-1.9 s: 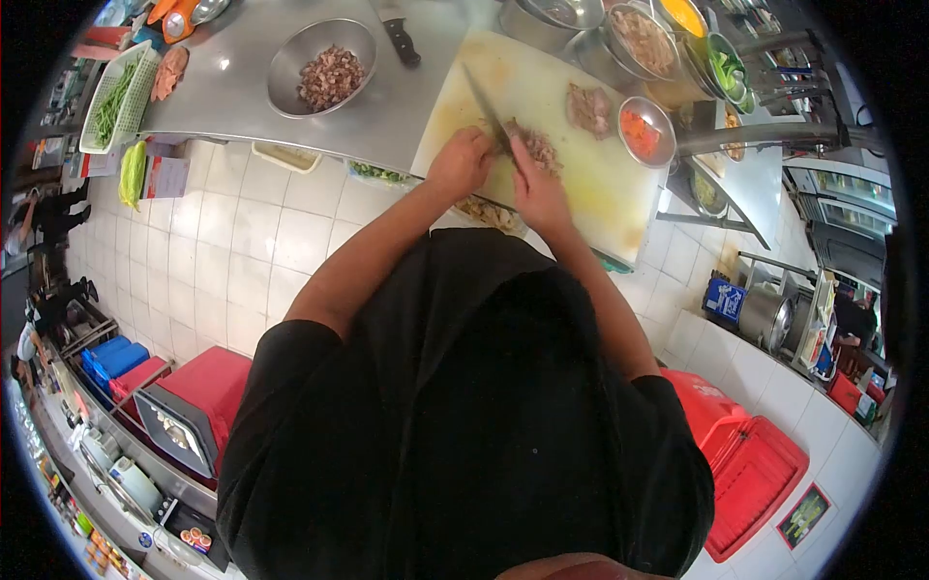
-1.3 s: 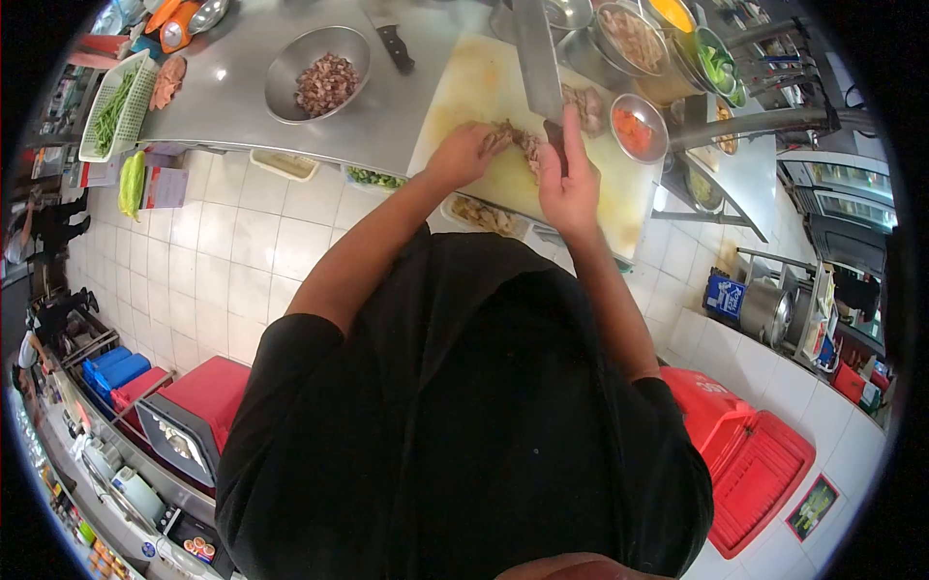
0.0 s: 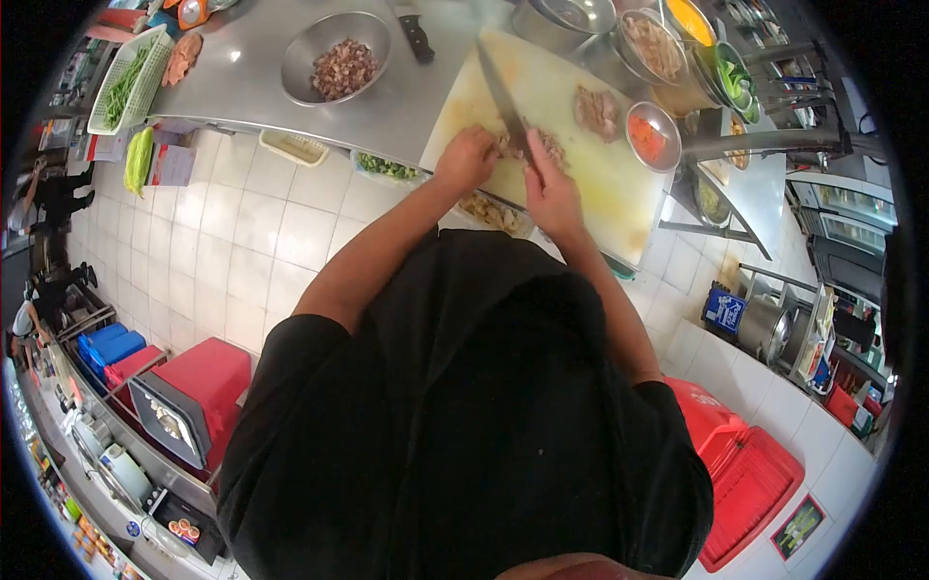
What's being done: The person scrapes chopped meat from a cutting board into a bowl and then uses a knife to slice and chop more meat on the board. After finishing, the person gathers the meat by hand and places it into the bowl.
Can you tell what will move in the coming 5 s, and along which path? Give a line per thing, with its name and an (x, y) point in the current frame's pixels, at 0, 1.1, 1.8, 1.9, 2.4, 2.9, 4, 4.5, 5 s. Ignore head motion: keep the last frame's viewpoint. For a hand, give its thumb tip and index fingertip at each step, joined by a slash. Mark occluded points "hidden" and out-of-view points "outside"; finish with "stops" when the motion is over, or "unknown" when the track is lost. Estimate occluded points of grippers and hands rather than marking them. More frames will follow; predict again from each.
large chef's knife with dark handle: (504, 101) (548, 106) (521, 113) (528, 98) (507, 99) (514, 100) (498, 121) (521, 109) (506, 112)
right hand: (529, 168)/(531, 131) (553, 180)/(567, 140) (539, 162)/(544, 128) (542, 160)/(550, 124) (528, 166)/(532, 128) (529, 166)/(535, 129) (522, 172)/(524, 136) (537, 177)/(551, 136) (521, 176)/(528, 138)

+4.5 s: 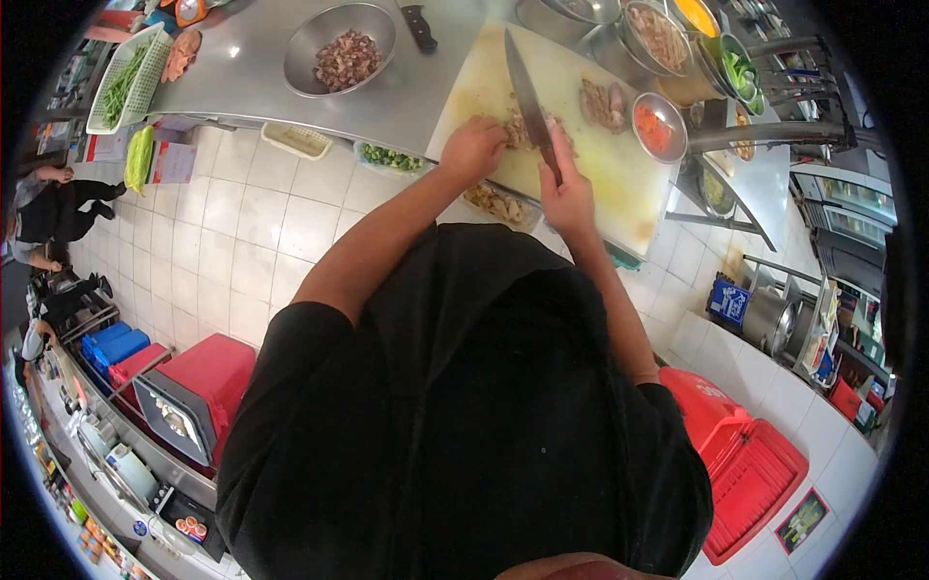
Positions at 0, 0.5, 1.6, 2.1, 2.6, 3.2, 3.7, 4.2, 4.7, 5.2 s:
large chef's knife with dark handle: (528, 99) (513, 102) (522, 87) (577, 68) (546, 89) (549, 91) (555, 92) (564, 138) (593, 215) (538, 175)
first batch of chopped meat: (528, 132) (545, 135) (530, 130) (530, 130) (530, 130) (530, 130) (530, 130) (530, 130) (556, 150) (558, 141)
left hand: (501, 144)/(503, 138) (499, 150)/(501, 144) (489, 146)/(488, 141) (490, 144)/(489, 140) (490, 144)/(489, 141) (493, 141)/(491, 137) (491, 142)/(490, 139) (496, 125)/(493, 112) (546, 133)/(547, 109) (564, 143)/(568, 121)
right hand: (545, 166)/(559, 126) (529, 166)/(536, 127) (533, 155)/(542, 116) (573, 137)/(594, 103) (555, 145)/(568, 113) (559, 141)/(571, 108) (561, 144)/(576, 109) (578, 189)/(587, 155) (587, 265)/(596, 245) (529, 205)/(554, 183)

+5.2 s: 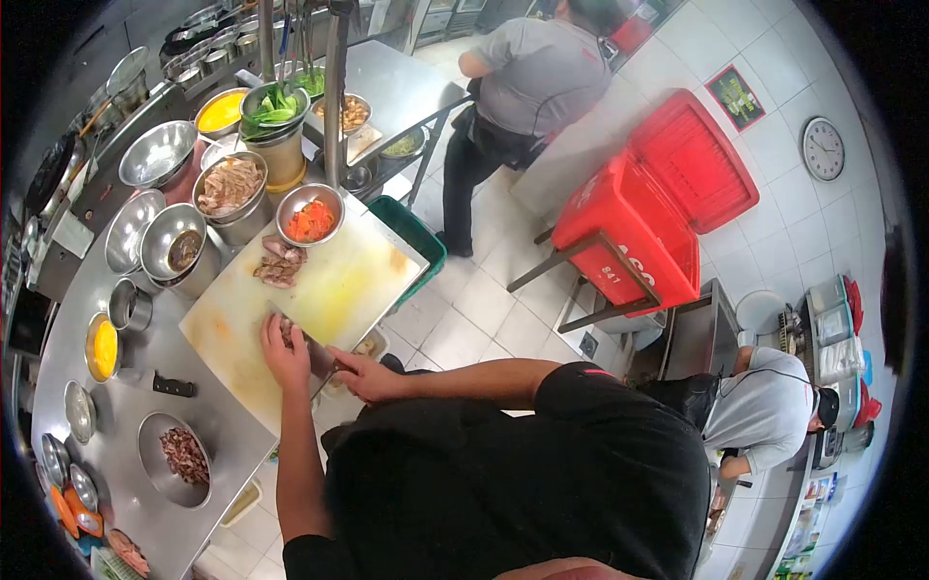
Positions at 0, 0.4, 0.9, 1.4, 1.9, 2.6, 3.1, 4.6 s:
large chef's knife with dark handle: (316, 357) (294, 362) (295, 313) (300, 319) (291, 348) (320, 340) (254, 405) (340, 304)
first batch of chopped meat: (290, 333) (270, 339) (245, 346) (163, 433) (176, 447) hidden hidden hidden
left hand: (294, 326)/(277, 315) (263, 328)/(256, 321) (222, 344)/(228, 333) (144, 439)/(145, 422) (163, 443)/(158, 441) (272, 350)/(259, 341) (217, 382)/(208, 370) (267, 323)/(252, 305)
right hand: (340, 374)/(328, 344) (318, 395)/(300, 358) (336, 347)/(321, 319) (344, 335)/(324, 313) (341, 343)/(316, 333) (363, 363)/(351, 347) (280, 421)/(263, 398) (385, 328)/(372, 304)

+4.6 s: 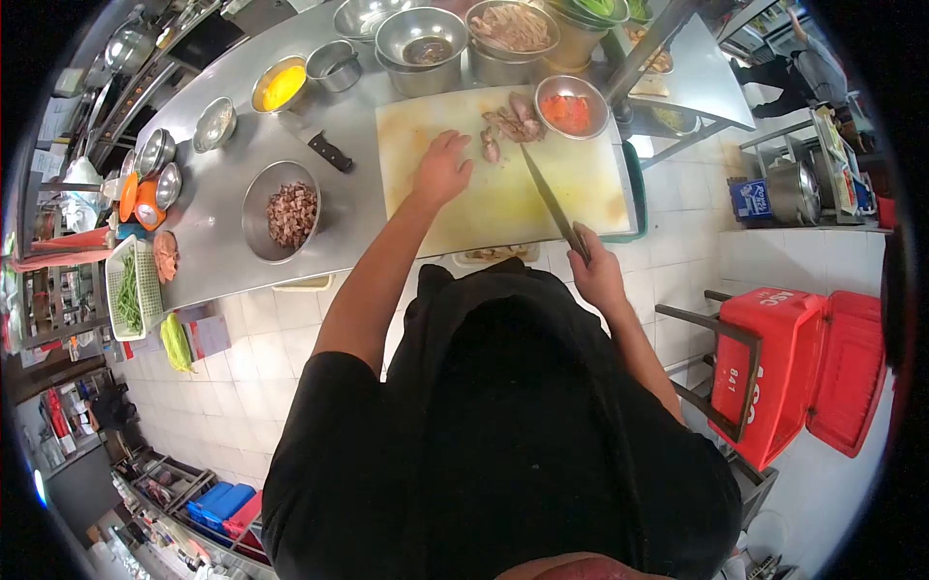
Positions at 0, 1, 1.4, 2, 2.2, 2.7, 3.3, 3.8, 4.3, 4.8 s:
large chef's knife with dark handle: (550, 200) (500, 115) (475, 150) (467, 140) (465, 143) (461, 166) (463, 148) (476, 154) (518, 198) (513, 178)
piece of cooked meat: (491, 146) (488, 183) (483, 180) (483, 172) (482, 172) (483, 180) (485, 191) (485, 191) (485, 202) (490, 200)
left hand: (469, 163)/(467, 138) (482, 194)/(475, 178) (479, 204)/(479, 185) (476, 204)/(474, 188) (474, 202)/(471, 187) (483, 205)/(485, 196) (473, 215)/(478, 199) (478, 213)/(480, 200) (486, 207)/(482, 184) (505, 208)/(510, 186)
right hand: (571, 253)/(577, 224) (532, 197)/(531, 156) (517, 202)/(505, 168) (507, 196)/(497, 159) (505, 197)/(495, 160) (504, 207)/(488, 175) (507, 209)/(497, 170) (512, 207)/(506, 171) (538, 235)/(532, 191) (538, 227)/(533, 186)

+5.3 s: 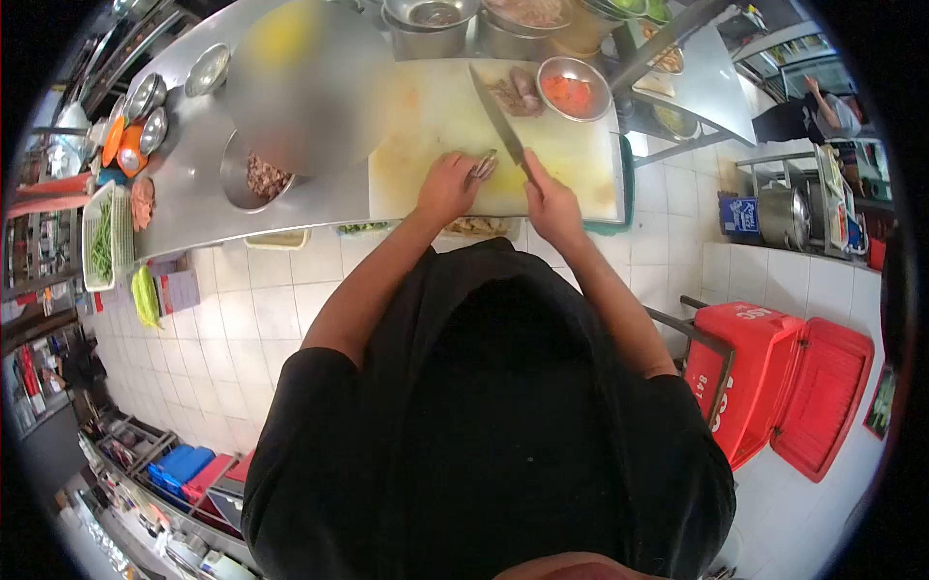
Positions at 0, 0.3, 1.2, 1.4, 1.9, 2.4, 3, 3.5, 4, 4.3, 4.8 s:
large chef's knife with dark handle: (501, 125) (481, 129) (476, 131) (486, 117) (476, 138) (472, 137) (465, 146) (461, 139) (463, 135) (455, 154) (448, 141)
left hand: (477, 178)/(477, 167) (477, 178)/(477, 168) (477, 177)/(476, 169) (476, 175)/(475, 170) (478, 176)/(476, 172) (476, 174)/(473, 170) (473, 176)/(470, 174) (465, 178)/(462, 175) (461, 181)/(460, 178) (458, 182)/(458, 179) (452, 187)/(453, 182)
right hand: (529, 186)/(529, 149) (517, 179)/(508, 146) (515, 184)/(505, 152) (519, 188)/(514, 151) (511, 194)/(504, 158) (510, 192)/(500, 156) (508, 199)/(497, 166) (504, 190)/(495, 153) (504, 196)/(496, 155) (497, 199)/(483, 167) (489, 202)/(479, 163)

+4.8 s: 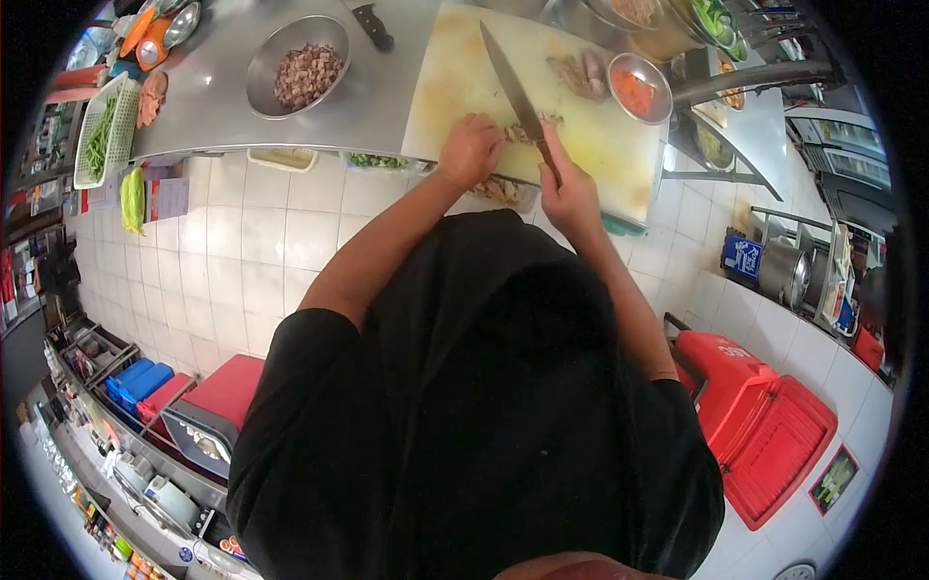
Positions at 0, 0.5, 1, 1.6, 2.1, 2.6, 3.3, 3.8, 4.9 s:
large chef's knife with dark handle: (518, 96) (499, 111) (570, 119) (509, 84) (503, 108) (572, 111) (595, 161) (558, 160) (367, 26)
left hand: (499, 143)/(502, 139) (491, 146)/(491, 144) (498, 143)/(498, 139) (492, 129)/(494, 124) (478, 129)/(479, 118) (494, 117)/(494, 96) (498, 114)/(498, 90) (534, 121)/(536, 97) (291, 46)/(291, 37)
right hand: (541, 168)/(544, 127) (532, 174)/(529, 137) (582, 179)/(585, 143) (541, 161)/(546, 120) (537, 162)/(536, 126) (590, 172)/(591, 141) (598, 220)/(602, 206) (552, 211)/(562, 195) (397, 87)/(410, 58)

